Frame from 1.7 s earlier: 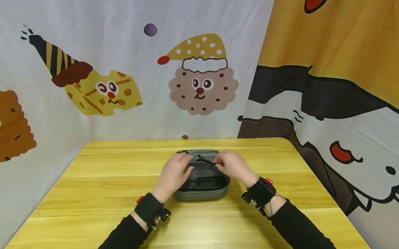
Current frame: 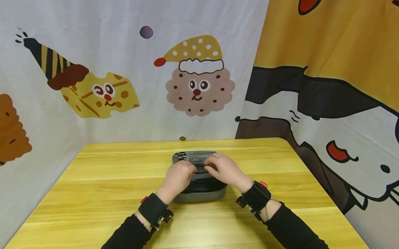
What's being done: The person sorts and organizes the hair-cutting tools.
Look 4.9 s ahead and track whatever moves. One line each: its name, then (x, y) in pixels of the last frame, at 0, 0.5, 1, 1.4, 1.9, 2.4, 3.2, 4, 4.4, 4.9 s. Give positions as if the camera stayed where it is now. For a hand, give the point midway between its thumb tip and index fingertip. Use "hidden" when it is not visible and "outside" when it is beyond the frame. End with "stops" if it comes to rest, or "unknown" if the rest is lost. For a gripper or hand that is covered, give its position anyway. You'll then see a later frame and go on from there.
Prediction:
left hand: (196, 174) (192, 172) (191, 172) (191, 173) (190, 174) (191, 174) (188, 171) (175, 159) stops
right hand: (206, 168) (216, 164) (221, 170) (222, 172) (221, 172) (222, 172) (221, 171) (222, 159) (220, 158) (218, 160)

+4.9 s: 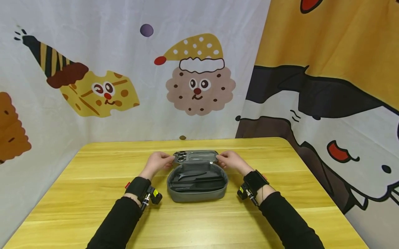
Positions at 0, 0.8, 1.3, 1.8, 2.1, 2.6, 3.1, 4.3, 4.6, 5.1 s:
gray zippered case: (197, 178) (197, 177) (197, 174) (197, 173) (197, 172) (197, 169) (197, 169) (197, 173) stops
left hand: (174, 159) (175, 157) (173, 154) (173, 151) (172, 151) (173, 149) (173, 150) (173, 158) (173, 160) (174, 164)
right hand: (218, 160) (217, 160) (217, 156) (218, 152) (218, 151) (219, 149) (220, 149) (222, 154) (221, 156) (222, 161)

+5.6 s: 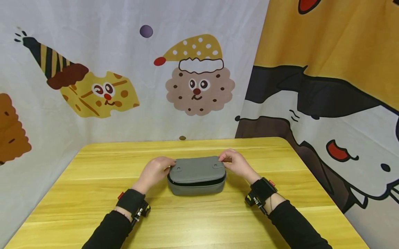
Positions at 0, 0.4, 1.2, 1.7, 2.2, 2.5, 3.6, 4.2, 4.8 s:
left hand: (173, 167) (174, 167) (174, 168) (174, 167) (181, 163) (192, 163) (202, 175) stops

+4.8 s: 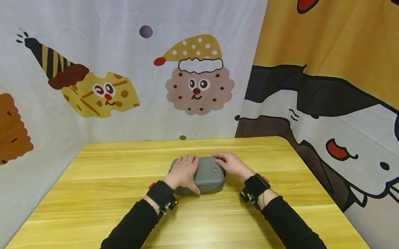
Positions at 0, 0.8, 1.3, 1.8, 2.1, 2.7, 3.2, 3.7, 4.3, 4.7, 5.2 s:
left hand: (201, 175) (197, 173) (193, 172) stops
right hand: (215, 158) (215, 163) (215, 167) (215, 169) (214, 171) (213, 174) (216, 166) (213, 171) (213, 171) (213, 171) (216, 170)

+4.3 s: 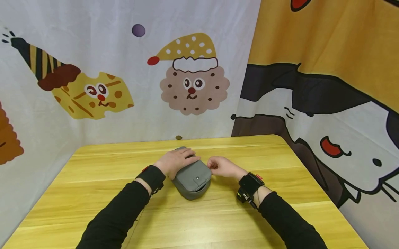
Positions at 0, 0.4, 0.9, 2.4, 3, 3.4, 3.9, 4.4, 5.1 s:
right hand: (209, 171) (210, 171) (212, 170) (217, 168) (220, 165) (218, 163) (218, 163) (219, 165) (220, 166)

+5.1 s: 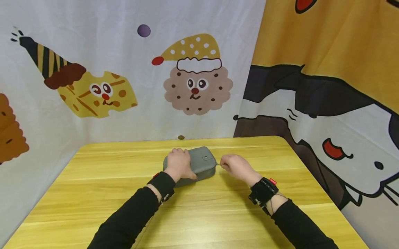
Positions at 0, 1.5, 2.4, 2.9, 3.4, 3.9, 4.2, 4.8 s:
right hand: (222, 166) (210, 175) (201, 179) (206, 174) (209, 162) (208, 160) (207, 162) (204, 165)

